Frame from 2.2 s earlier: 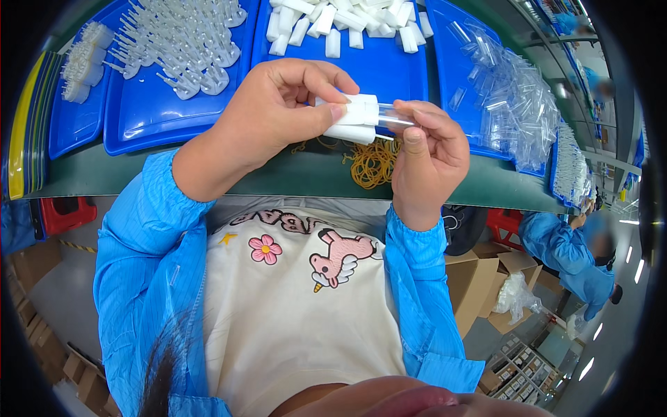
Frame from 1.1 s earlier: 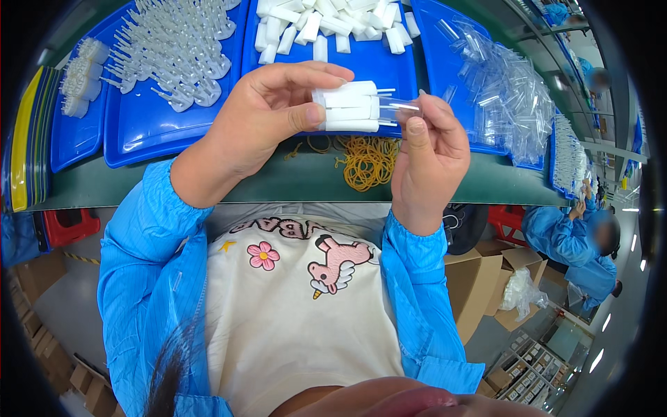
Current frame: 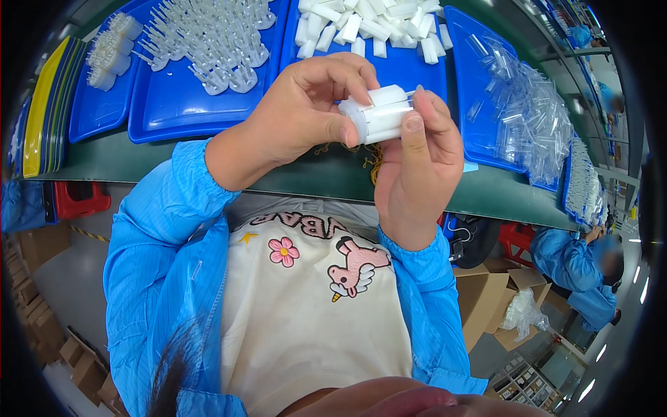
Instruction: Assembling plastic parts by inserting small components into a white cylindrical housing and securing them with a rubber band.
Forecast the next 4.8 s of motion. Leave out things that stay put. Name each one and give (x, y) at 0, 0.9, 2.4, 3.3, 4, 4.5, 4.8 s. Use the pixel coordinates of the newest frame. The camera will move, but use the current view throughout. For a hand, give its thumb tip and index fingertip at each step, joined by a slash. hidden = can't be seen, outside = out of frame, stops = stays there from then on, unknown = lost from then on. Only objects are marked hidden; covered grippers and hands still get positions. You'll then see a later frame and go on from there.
white pronged holder with foam inserts: (375, 115) (383, 119) (384, 137) (372, 128) (360, 120) (361, 106) (350, 96)
clear plastic sleeve: (386, 121) (385, 113) (388, 126) (368, 115) (344, 99) (352, 82) (347, 71)
left hand: (351, 147)/(361, 102) (344, 104)/(355, 91) (354, 109)/(362, 104) (347, 84)/(368, 84) (348, 85)/(350, 80) (343, 84)/(352, 75) (332, 81)/(353, 67)
right hand: (411, 121)/(413, 98) (414, 153)/(437, 133) (418, 165)/(434, 142) (387, 154)/(412, 114) (380, 140)/(401, 109) (387, 127)/(401, 98) (384, 117)/(395, 89)

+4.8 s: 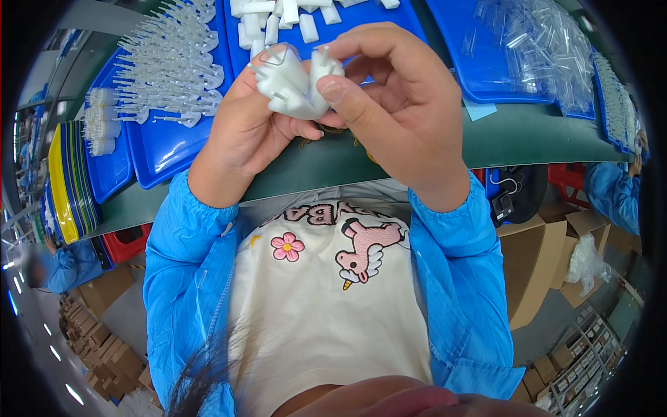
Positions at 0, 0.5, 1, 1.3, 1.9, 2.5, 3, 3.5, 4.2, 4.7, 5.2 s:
white pronged holder with foam inserts: (295, 82) (281, 83) (320, 84) (334, 92) (342, 116) (337, 112) (341, 121) (344, 116) (355, 74) (360, 90) (342, 74)
clear plastic sleeve: (279, 60) (273, 63) (322, 70) hidden hidden hidden hidden hidden hidden hidden hidden
left hand: (275, 75)/(298, 49) (267, 75)/(289, 52) (264, 72)/(300, 48) (281, 83)/(318, 51) (302, 100)/(337, 78) (289, 105)/(326, 75) (285, 125)/(324, 86) (287, 120)/(328, 80) (333, 92)/(350, 49) (333, 97)/(357, 55) (318, 83)/(334, 43)
right hand: (332, 92)/(329, 56) (321, 79)/(325, 56) (358, 80)/(366, 48) (377, 88)/(388, 66) (369, 136)/(382, 110) (363, 129)/(374, 109) (366, 136)/(378, 118) (371, 127)/(385, 111) (383, 7)/outside (377, 20)/outside (391, 6)/outside

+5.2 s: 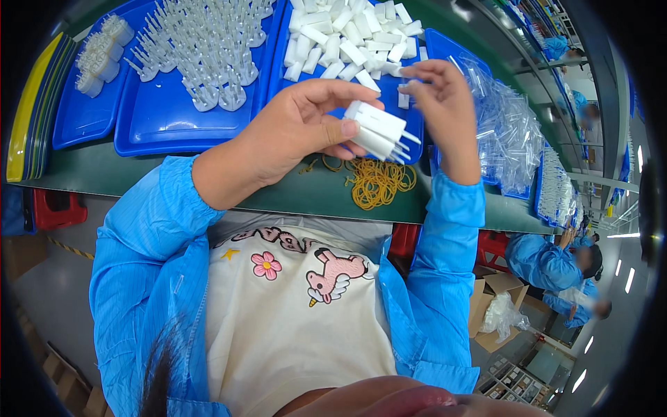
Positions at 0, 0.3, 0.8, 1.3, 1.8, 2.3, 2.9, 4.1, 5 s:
white pronged holder with foam inserts: (374, 129) (365, 102) (361, 101) (362, 106) (363, 114) (362, 105) (354, 110) (363, 103) (355, 109)
clear plastic sleeve: (413, 79) (433, 89) (424, 98) (413, 106) (409, 109) (392, 100) (365, 113) hidden hidden
left hand: (358, 129)/(374, 102) (344, 104)/(355, 84) (339, 102)/(347, 82) (344, 109)/(347, 93) (353, 116)/(363, 101) (352, 122)/(362, 99) (346, 142)/(355, 103) (348, 95)/(364, 77) (340, 95)/(358, 91)
right hand: (413, 86)/(411, 72) (441, 95)/(438, 78) (434, 109)/(438, 87) (414, 118)/(427, 97) (412, 122)/(420, 98) (393, 110)/(407, 88) (363, 122)/(387, 96) (426, 80)/(418, 40) (411, 88)/(420, 44)

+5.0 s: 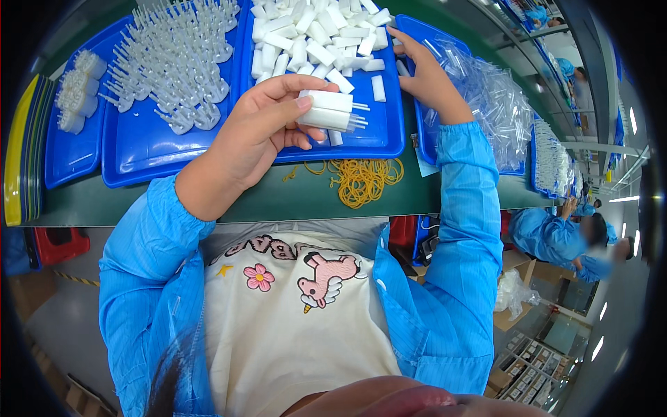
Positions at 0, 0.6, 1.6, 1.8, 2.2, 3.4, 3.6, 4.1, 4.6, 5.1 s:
white pronged holder with foam inserts: (326, 109) (330, 102) (322, 96) (323, 99) (326, 114) (321, 113) (321, 110) (326, 104) (325, 101) (329, 121)
clear plastic sleeve: hidden (435, 53) (374, 94) (372, 94) (368, 104) (356, 110) (356, 107) (359, 94) (334, 103) hidden
left hand: (308, 98)/(327, 90) (307, 103)/(320, 87) (307, 111)/(310, 78) (309, 112)/(314, 82) (318, 127)/(331, 100) (309, 121)/(320, 115) (308, 119)/(319, 112) (319, 130)/(329, 102) (305, 115)/(316, 91) (292, 97)/(316, 100)
right hand: (386, 77)/(389, 31) (434, 84)/(437, 68) (380, 110)/(384, 84) (373, 111)/(380, 87) (373, 115)/(376, 93) (363, 121)/(367, 107) (364, 117)/(368, 98) (358, 101)/(376, 74) (356, 113)/(365, 90) (360, 137)/(369, 122)

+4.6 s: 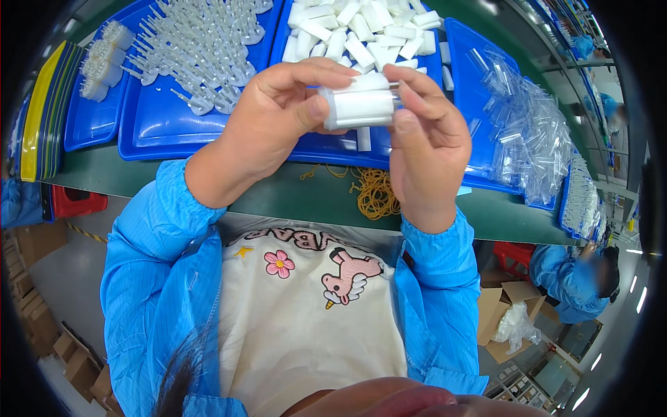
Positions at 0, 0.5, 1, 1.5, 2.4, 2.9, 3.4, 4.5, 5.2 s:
white pronged holder with foam inserts: (357, 102) (358, 126) (349, 125) (305, 85) (347, 92) (351, 99) (353, 104) (351, 108) (341, 104)
clear plastic sleeve: hidden hidden hidden hidden (429, 89) (410, 95) (410, 99) (394, 95) (352, 106)
left hand: (331, 116)/(349, 90) (318, 94)/(347, 99) (305, 98)/(336, 97) (292, 87)/(293, 52) (322, 94)/(339, 69) (327, 104)/(345, 77) (343, 103)/(363, 86) (339, 130)/(360, 95) (307, 137)/(318, 82)
right hand: (391, 121)/(405, 97) (391, 149)/(403, 135) (385, 141)/(393, 132) (457, 113)/(471, 109) (447, 99)/(452, 72) (423, 110)/(430, 82) (419, 109)/(424, 82) (397, 109)/(421, 78) (337, 127)/(370, 91)

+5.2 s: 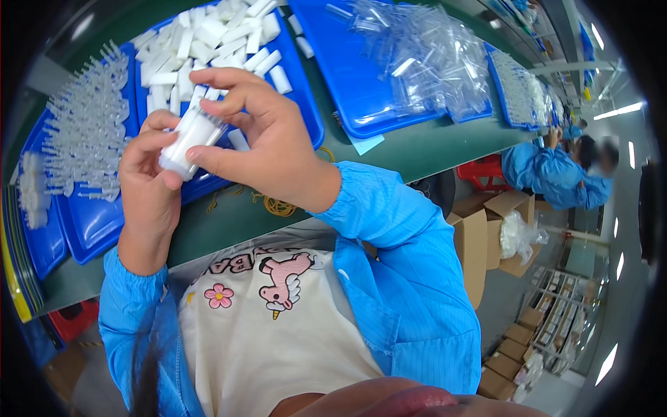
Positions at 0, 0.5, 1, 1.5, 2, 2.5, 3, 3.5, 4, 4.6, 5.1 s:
white pronged holder with foam inserts: (192, 141) (189, 116) (203, 129) (216, 134) (215, 136) (223, 142) (228, 152) (229, 154) (226, 157) (220, 165) (181, 150)
clear plastic sleeve: hidden hidden (417, 60) (303, 94) (278, 104) (284, 116) (283, 126) (287, 127) (283, 134) (249, 146) hidden
left hand: (175, 187)/(172, 131) (176, 139)/(162, 97) (181, 142)/(193, 106) (199, 150)/(208, 112) (200, 156)/(209, 114) (210, 160)/(214, 121) (222, 177)/(232, 147) (222, 180)/(235, 142) (216, 182)/(233, 152) (215, 211)/(223, 160) (167, 189)/(165, 79)
right hand: (201, 161)/(205, 116) (419, 71)/(426, 49) (397, 60)/(414, 48) (307, 97)/(306, 72) (301, 108)/(296, 85) (298, 122)/(292, 97) (300, 134)/(299, 109) (300, 139)/(306, 113) (296, 146)/(297, 120) (248, 161)/(267, 123) (308, 135)/(313, 80)

